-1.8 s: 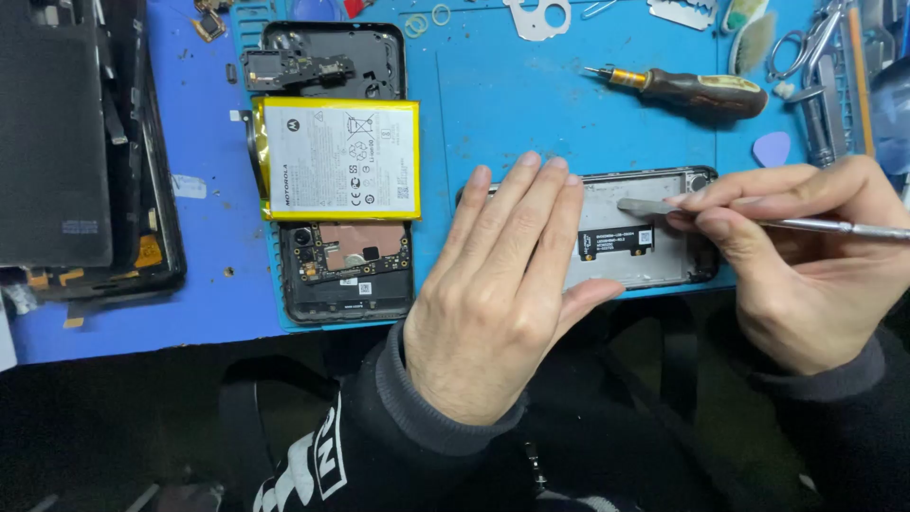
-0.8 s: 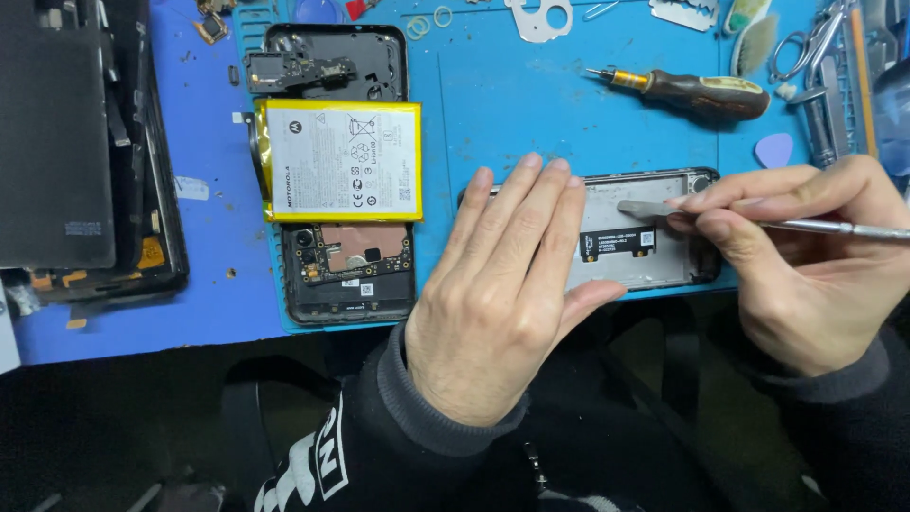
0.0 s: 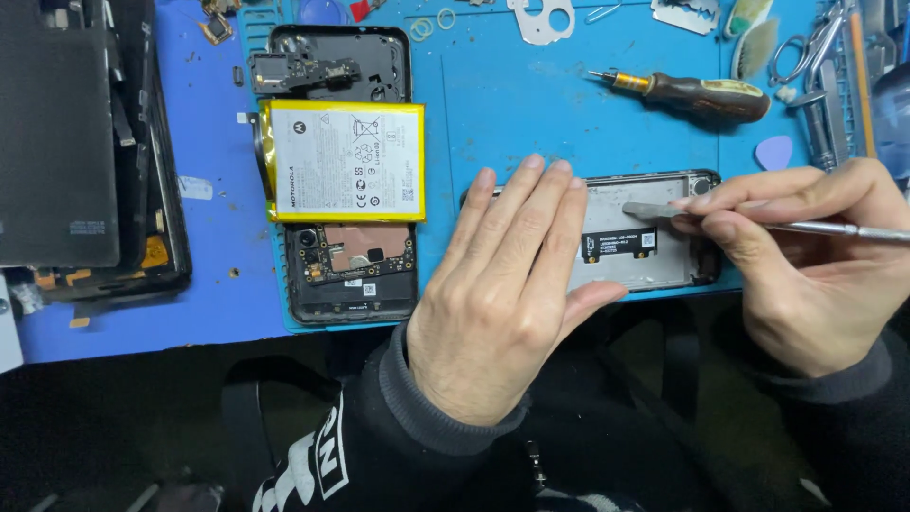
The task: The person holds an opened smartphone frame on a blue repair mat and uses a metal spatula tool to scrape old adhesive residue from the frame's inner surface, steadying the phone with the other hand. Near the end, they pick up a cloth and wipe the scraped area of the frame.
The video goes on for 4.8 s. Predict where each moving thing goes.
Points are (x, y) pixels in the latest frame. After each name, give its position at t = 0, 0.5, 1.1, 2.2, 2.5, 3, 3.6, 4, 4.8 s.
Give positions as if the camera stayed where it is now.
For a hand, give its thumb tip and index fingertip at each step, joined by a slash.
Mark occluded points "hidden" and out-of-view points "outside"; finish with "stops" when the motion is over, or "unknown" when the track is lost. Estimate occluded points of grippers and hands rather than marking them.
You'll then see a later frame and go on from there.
metal spatula tool: (783, 225) (781, 224) (784, 222) (784, 247) (784, 241) (780, 241) (786, 244) (781, 237) (796, 226)

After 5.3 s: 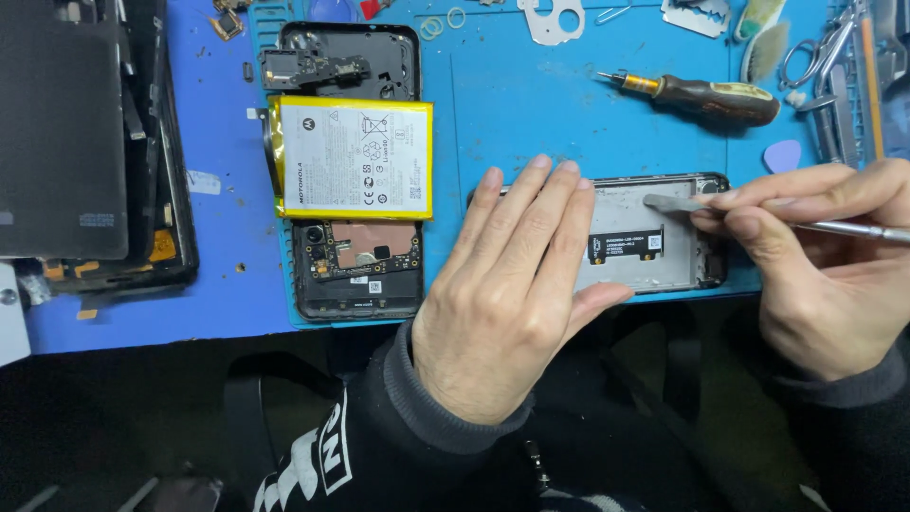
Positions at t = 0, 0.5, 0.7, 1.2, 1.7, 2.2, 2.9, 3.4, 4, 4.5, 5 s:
metal spatula tool: (803, 223) (790, 229) (795, 227) (794, 230) (794, 237) (792, 239) (715, 265) (694, 282) (723, 234) outside (886, 285)
left hand: (623, 292)/(582, 183) (624, 293)/(583, 183) (625, 291)/(584, 181) (623, 292)/(582, 183) (623, 292)/(582, 182) (624, 294)/(583, 185) (626, 298)/(554, 160) (623, 312)/(536, 160) (624, 318)/(537, 163) (626, 311)/(542, 160) (647, 322)/(647, 197)
right hand: (749, 199)/(797, 208) (730, 204)/(783, 216) (737, 203)/(792, 213) (737, 203)/(789, 209) (733, 208)/(786, 218) (729, 210)/(785, 222) (676, 250)/(635, 197) (674, 241)/(656, 205) (666, 268)/(657, 209) (847, 352)/(873, 363) (826, 302)/(820, 296)

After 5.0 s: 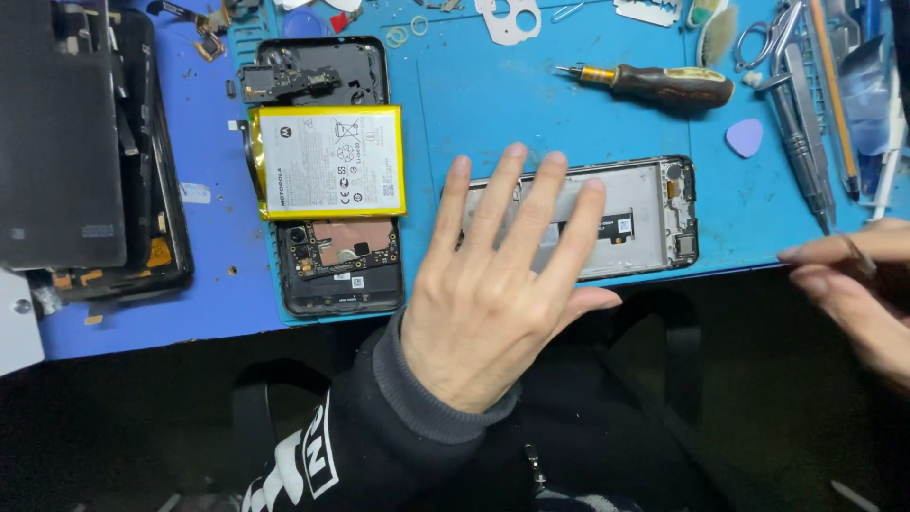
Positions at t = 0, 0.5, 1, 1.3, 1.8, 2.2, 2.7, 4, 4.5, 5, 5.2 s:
metal spatula tool: (862, 263) (821, 264) (829, 258) (861, 250) (800, 190) (817, 176) (800, 174) (771, 189) (763, 199) (805, 176) (796, 185)
left hand: (610, 305)/(597, 184) (626, 302)/(601, 195) (625, 303)/(605, 194) (627, 297)/(622, 188) (630, 294)/(622, 193) (627, 302)/(611, 193) (629, 294)/(617, 191) (619, 289)/(553, 168) (607, 302)/(549, 186) (626, 301)/(552, 166) (625, 306)/(552, 167)
right hand: (805, 283)/(799, 277) (774, 276)/(773, 258) (778, 272)/(777, 254) (883, 220)/(827, 226) (767, 185)/(800, 171) (801, 174)/(801, 176) (772, 177)/(807, 172) (728, 176)/(754, 178) (724, 185)/(770, 183) (733, 181)/(759, 179) (725, 189)/(747, 188)

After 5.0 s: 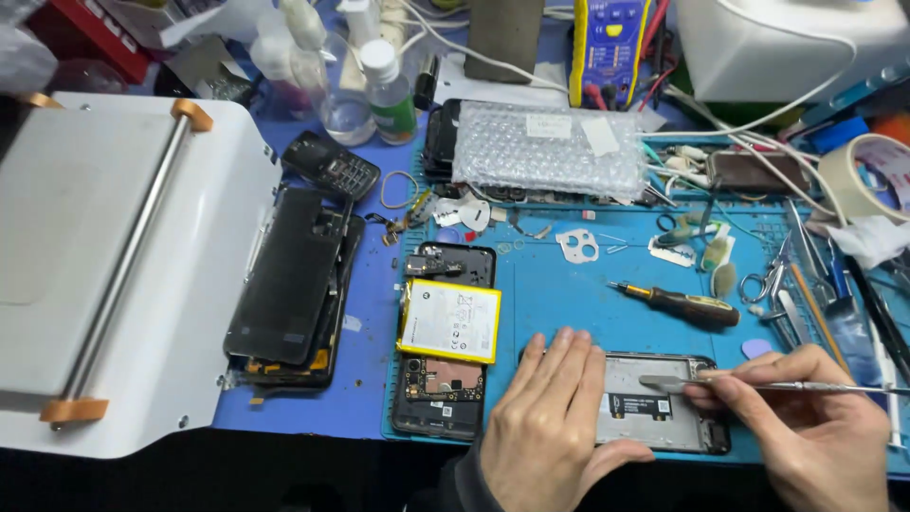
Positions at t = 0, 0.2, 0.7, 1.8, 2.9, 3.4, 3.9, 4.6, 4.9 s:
metal spatula tool: (782, 385) (777, 391) (771, 392) (755, 392) (752, 391) (749, 390) (746, 389) (744, 390) (751, 391)
left hand: (650, 459)/(592, 350) (650, 463)/(592, 351) (644, 462)/(588, 353) (636, 447)/(591, 349) stops

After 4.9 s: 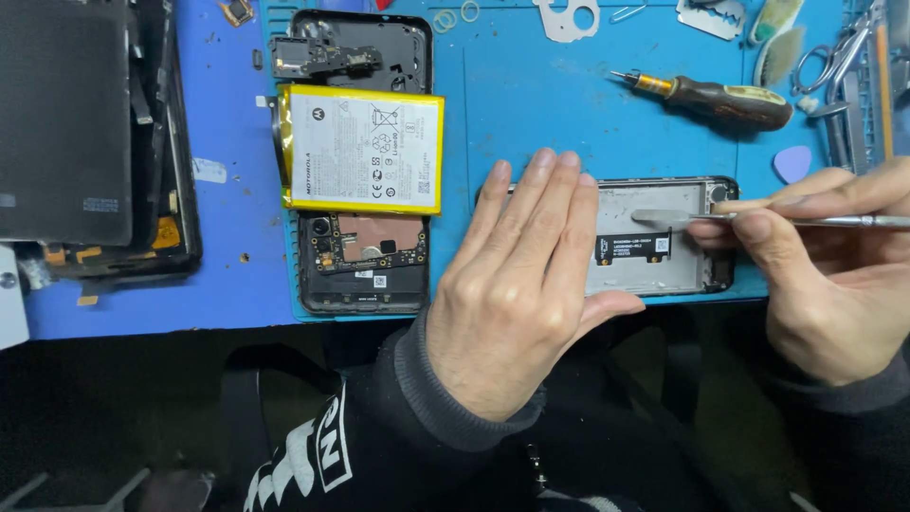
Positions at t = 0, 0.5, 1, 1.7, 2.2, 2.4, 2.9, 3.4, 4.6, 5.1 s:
metal spatula tool: (793, 220) (793, 219) (796, 217) (773, 220) (774, 217) (779, 216) (786, 216) (794, 212) (765, 217) (788, 220)
right hand: (752, 202)/(796, 208) (750, 201)/(794, 205) (749, 198)/(784, 207) (738, 199)/(788, 204) (738, 197)/(789, 203) (746, 194)/(791, 202) (746, 194)/(794, 203) (747, 193)/(779, 200) (734, 194)/(780, 204) (746, 196)/(791, 205)

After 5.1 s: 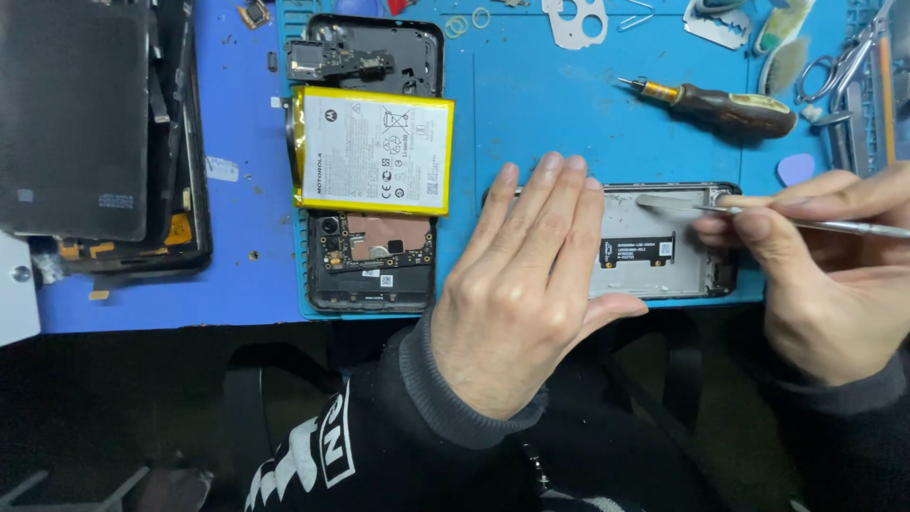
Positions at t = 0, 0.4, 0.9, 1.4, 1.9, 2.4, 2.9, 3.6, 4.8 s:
metal spatula tool: (798, 222) (784, 224) (789, 222) (786, 221) (790, 224) (794, 223) (772, 224) (795, 224) (783, 229)
left hand: (635, 310)/(589, 184) (634, 309)/(588, 183) (635, 307)/(588, 182) (632, 308)/(587, 182) (633, 309)/(588, 183) (633, 312)/(586, 184) (631, 312)/(585, 185) (624, 316)/(583, 160) (596, 311)/(539, 193)
right hand: (756, 197)/(801, 207) (743, 203)/(795, 215) (755, 202)/(806, 214) (752, 206)/(801, 213) (754, 204)/(798, 217) (758, 201)/(807, 212) (734, 201)/(782, 211) (745, 203)/(796, 215) (733, 206)/(786, 217)

